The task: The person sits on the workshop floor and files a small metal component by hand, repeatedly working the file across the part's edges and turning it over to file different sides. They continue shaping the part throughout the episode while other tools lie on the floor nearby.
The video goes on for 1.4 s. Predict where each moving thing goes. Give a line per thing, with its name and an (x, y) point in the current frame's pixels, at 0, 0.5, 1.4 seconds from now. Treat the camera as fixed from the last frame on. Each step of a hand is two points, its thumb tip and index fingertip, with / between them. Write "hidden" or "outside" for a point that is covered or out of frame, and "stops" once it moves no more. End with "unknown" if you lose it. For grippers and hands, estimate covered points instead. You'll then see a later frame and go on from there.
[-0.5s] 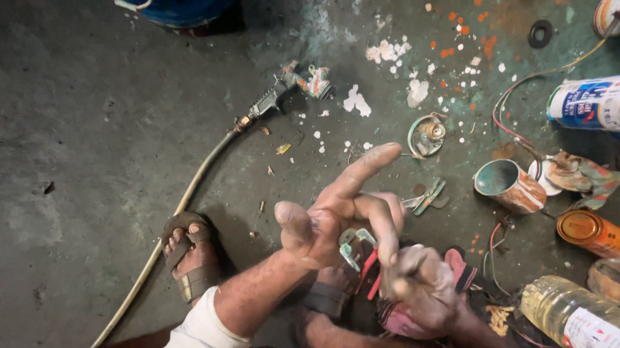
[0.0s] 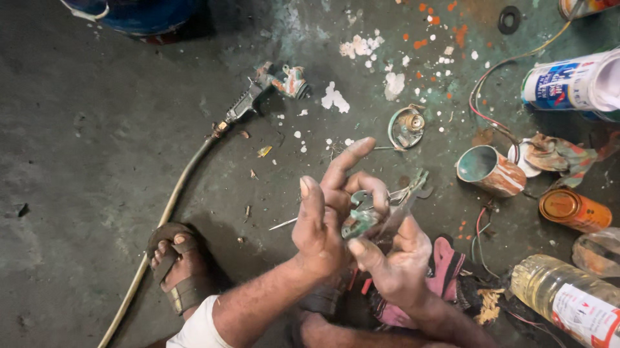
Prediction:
small green-stained metal component: (359, 217) (350, 229) (357, 238)
small flat file: (398, 214) (364, 242) (375, 251)
left hand: (301, 178)/(370, 142) (351, 221)/(357, 219) (349, 233)/(353, 234)
right hand: (358, 241)/(367, 218) (354, 242)/(359, 232) (360, 247)/(370, 242)

